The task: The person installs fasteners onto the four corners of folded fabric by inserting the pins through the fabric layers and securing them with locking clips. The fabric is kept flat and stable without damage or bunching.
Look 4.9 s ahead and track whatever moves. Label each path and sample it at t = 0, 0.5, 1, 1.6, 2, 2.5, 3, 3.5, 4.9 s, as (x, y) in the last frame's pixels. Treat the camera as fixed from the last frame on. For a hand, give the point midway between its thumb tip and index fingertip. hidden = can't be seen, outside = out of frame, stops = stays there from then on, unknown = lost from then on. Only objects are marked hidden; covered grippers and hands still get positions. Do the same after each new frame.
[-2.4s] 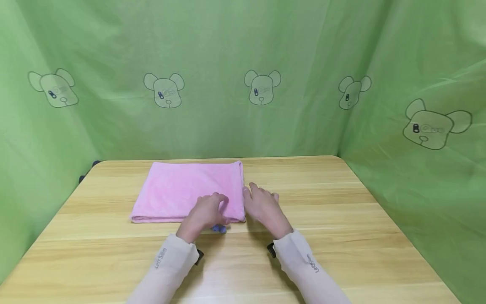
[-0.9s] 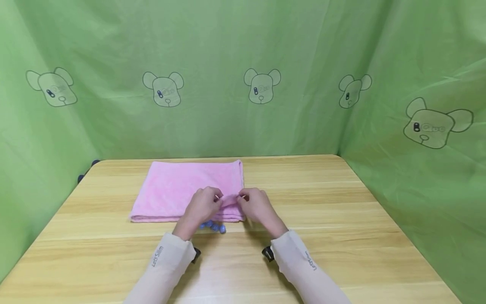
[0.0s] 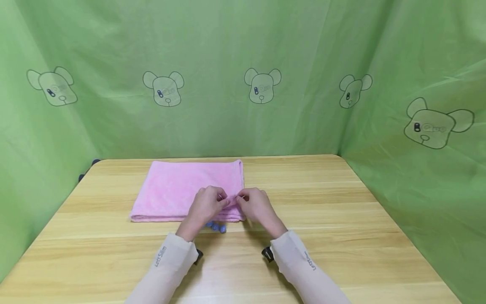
right hand: (248, 198) (251, 191) (266, 195) (269, 210) (272, 209) unknown

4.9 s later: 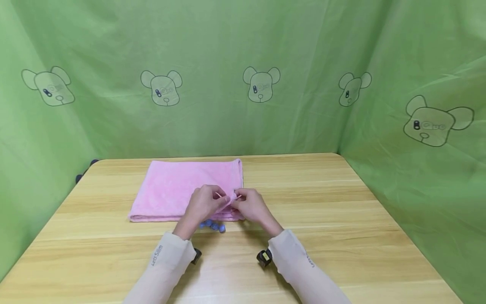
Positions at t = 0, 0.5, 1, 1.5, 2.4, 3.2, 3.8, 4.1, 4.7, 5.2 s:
blue round locking clip: (202, 225) (202, 225) (202, 225) (202, 225) (202, 225) (211, 207) (218, 194) (223, 192) stops
left hand: (240, 198) (241, 200) (241, 202) (241, 202) (217, 219) (215, 223) (232, 196) (236, 191) stops

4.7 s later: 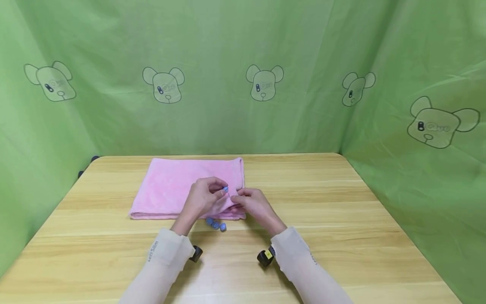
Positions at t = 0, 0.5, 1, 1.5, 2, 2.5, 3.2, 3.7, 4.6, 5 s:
blue round locking clip: (225, 189) (226, 190) (228, 191) (230, 192) (231, 193) (231, 195) (230, 194) (209, 173) hidden hidden
small metal pin: (230, 196) (230, 196) (230, 197) hidden hidden hidden hidden hidden hidden (195, 181)
left hand: (239, 189) (239, 189) (241, 190) (242, 189) (241, 192) (241, 194) (238, 199) (218, 182) (212, 187) (235, 201)

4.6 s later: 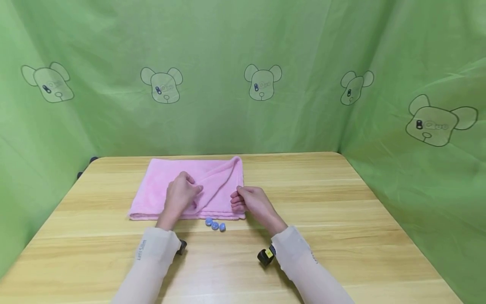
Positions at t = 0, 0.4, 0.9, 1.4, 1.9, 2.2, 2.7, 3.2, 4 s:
left hand: (211, 187) (234, 201) (234, 207) (230, 199) unknown
right hand: (246, 192) (246, 193) (247, 195) (245, 196) (249, 194) (248, 191) (248, 191) (252, 188) (266, 202)

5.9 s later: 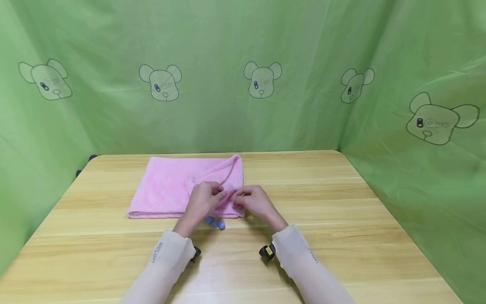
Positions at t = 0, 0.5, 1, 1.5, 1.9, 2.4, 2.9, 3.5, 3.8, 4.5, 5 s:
blue round locking clip: (208, 220) (208, 220) (208, 220) (208, 220) (208, 220) (208, 220) (208, 220) (208, 220) (208, 220) (208, 220) (216, 190)
left hand: (238, 191) (240, 193) (238, 192) (244, 195) (242, 197) (242, 197) (242, 197) (234, 199) (224, 210) (221, 214) (230, 192)

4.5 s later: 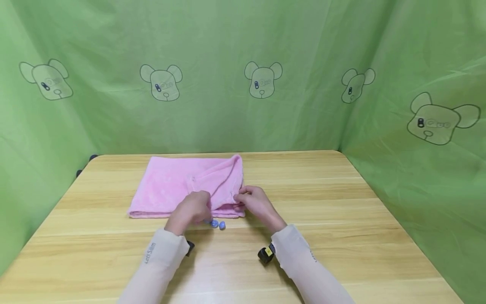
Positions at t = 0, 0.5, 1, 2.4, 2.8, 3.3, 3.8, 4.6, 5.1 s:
blue round locking clip: (209, 220) (216, 190) (219, 186) (225, 191) (226, 190) (226, 190) (227, 191) (229, 192) (231, 191)
left hand: (222, 214) (231, 192) (232, 189) (239, 190) stops

